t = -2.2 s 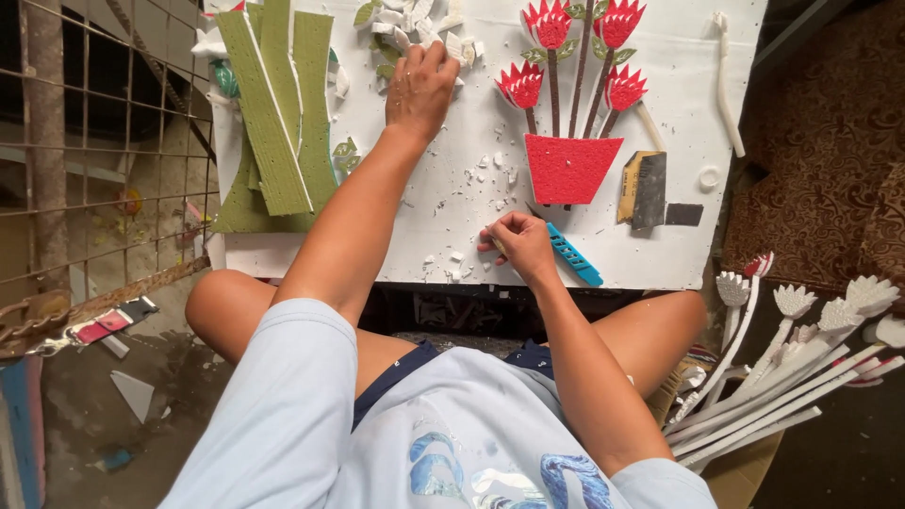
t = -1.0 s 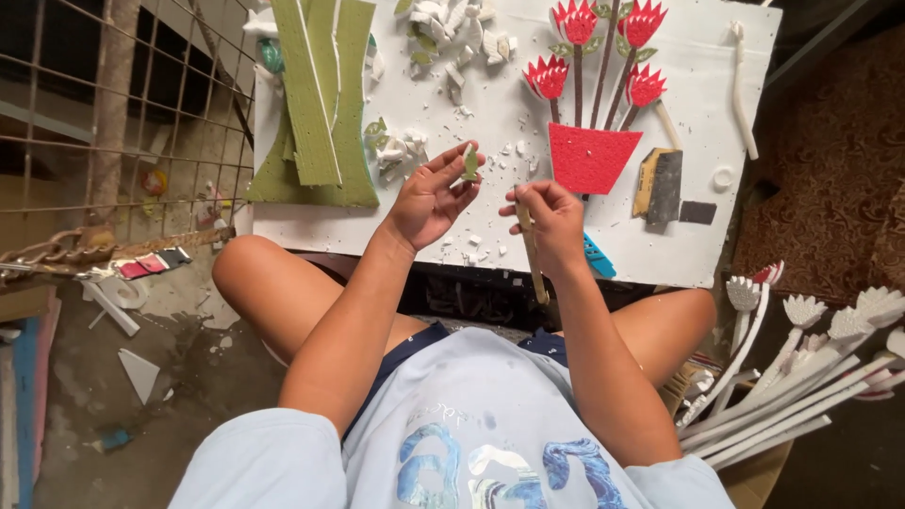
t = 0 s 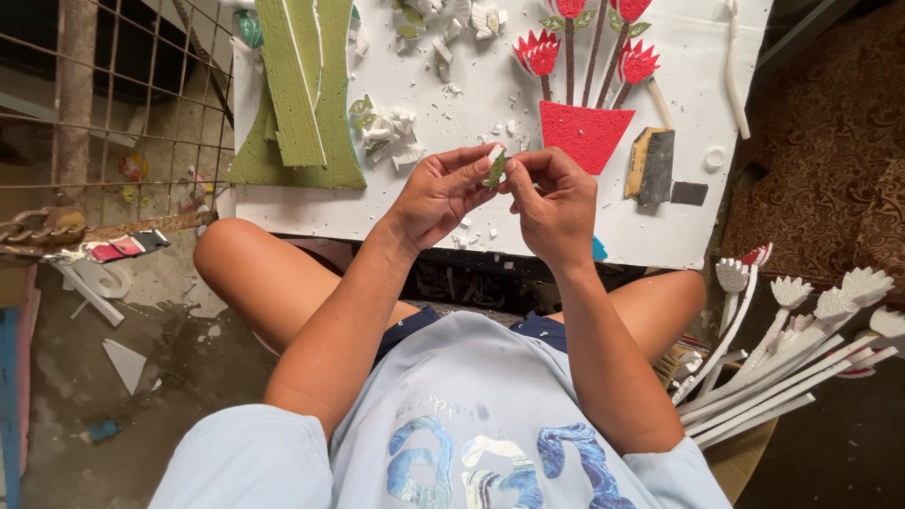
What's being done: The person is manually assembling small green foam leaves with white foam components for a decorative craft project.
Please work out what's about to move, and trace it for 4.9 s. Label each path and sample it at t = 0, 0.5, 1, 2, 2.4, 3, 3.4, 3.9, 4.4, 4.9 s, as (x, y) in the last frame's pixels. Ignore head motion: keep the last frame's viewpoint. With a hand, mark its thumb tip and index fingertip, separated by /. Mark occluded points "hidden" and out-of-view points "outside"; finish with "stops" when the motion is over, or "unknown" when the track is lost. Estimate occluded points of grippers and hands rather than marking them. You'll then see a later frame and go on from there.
craft knife with long tan handle: hidden hidden hidden hidden (517, 200) (528, 226) (535, 243) stops

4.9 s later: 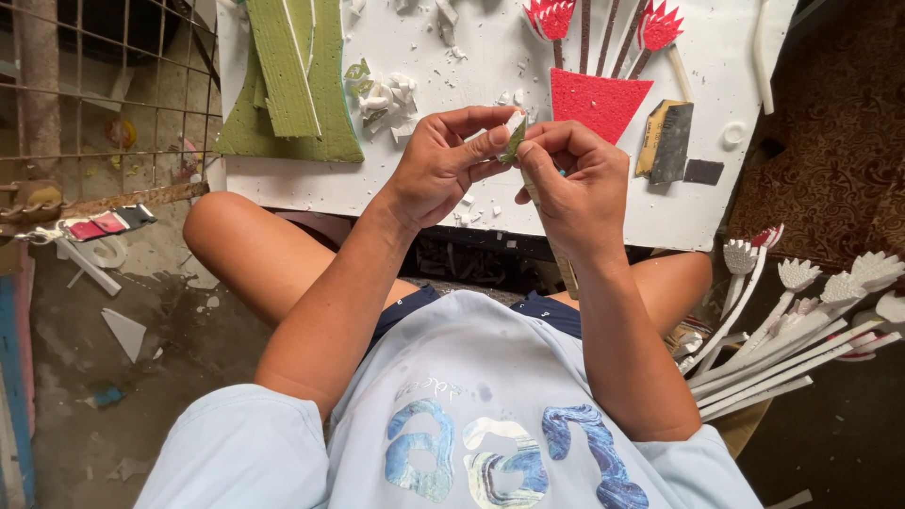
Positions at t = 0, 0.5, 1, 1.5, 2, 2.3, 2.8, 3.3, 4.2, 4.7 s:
left hand: (500, 130)/(512, 110) (504, 128)/(514, 108) (493, 122)/(504, 100) (480, 124)/(496, 114) (493, 136)/(507, 105) (497, 136)/(509, 108) (500, 136)/(508, 106) (501, 137)/(510, 104) (498, 147)/(511, 110) (498, 149)/(509, 111)
right hand: (522, 144)/(522, 154) (518, 149)/(518, 159) (537, 146)/(535, 155) (535, 138)/(534, 145) (532, 137)/(532, 145) (527, 137)/(527, 142) (525, 131)/(525, 139) (525, 128)/(525, 136) (523, 136)/(522, 145) (522, 140)/(522, 148)

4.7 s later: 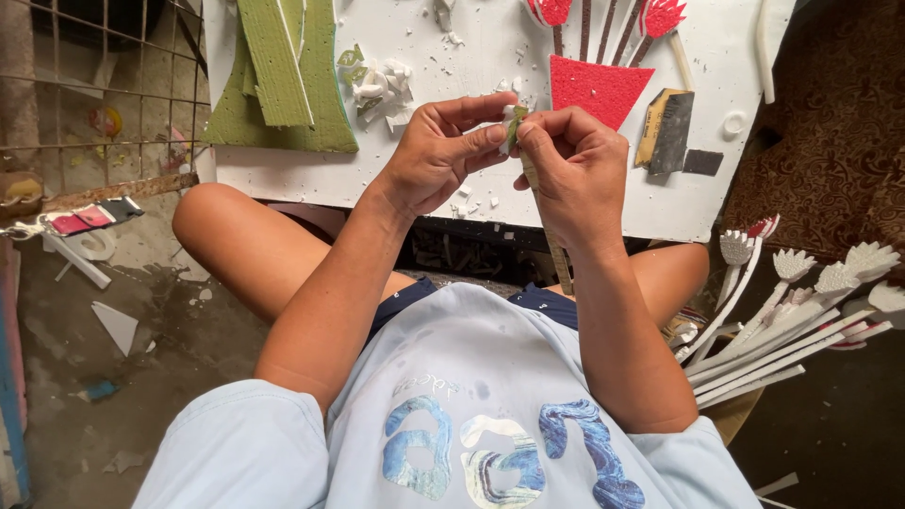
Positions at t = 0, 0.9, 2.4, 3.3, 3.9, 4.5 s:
small green and white foam leaf: (513, 127) (514, 131) (515, 133) (517, 135) (514, 134) (510, 106)
craft knife with long tan handle: (544, 219) (546, 224) (547, 223) (547, 223) (554, 201) (536, 213)
left hand: (497, 139)/(508, 100) (498, 140)/(509, 104) (496, 142)/(511, 106) (499, 145)/(515, 108) (493, 141)/(509, 102) (501, 109)/(502, 98)
right hand: (522, 130)/(522, 138) (520, 140)/(523, 150) (530, 131)/(531, 141) (527, 132)/(531, 140) (544, 130)/(549, 134) (523, 140)/(523, 148)

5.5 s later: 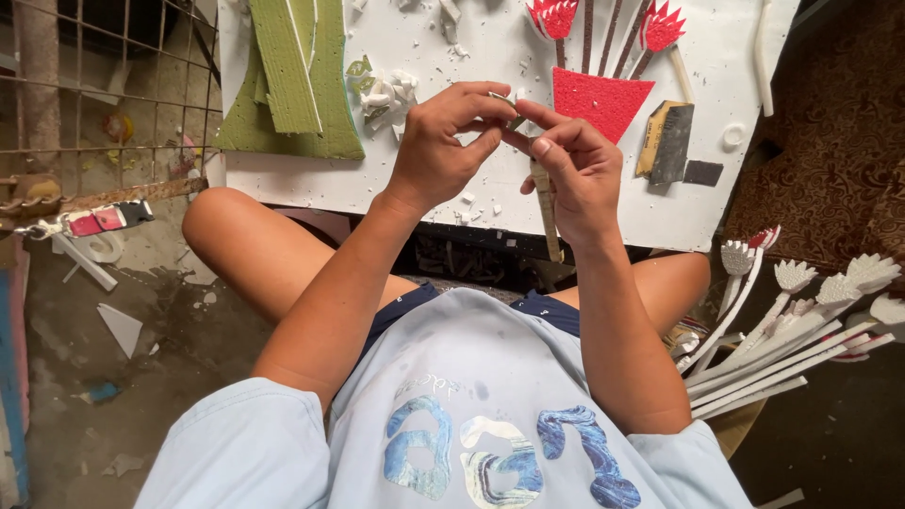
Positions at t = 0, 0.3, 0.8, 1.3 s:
left hand: (499, 131)/(512, 118) (504, 129)/(508, 122) (507, 126)/(509, 123) (467, 115)/(465, 144)

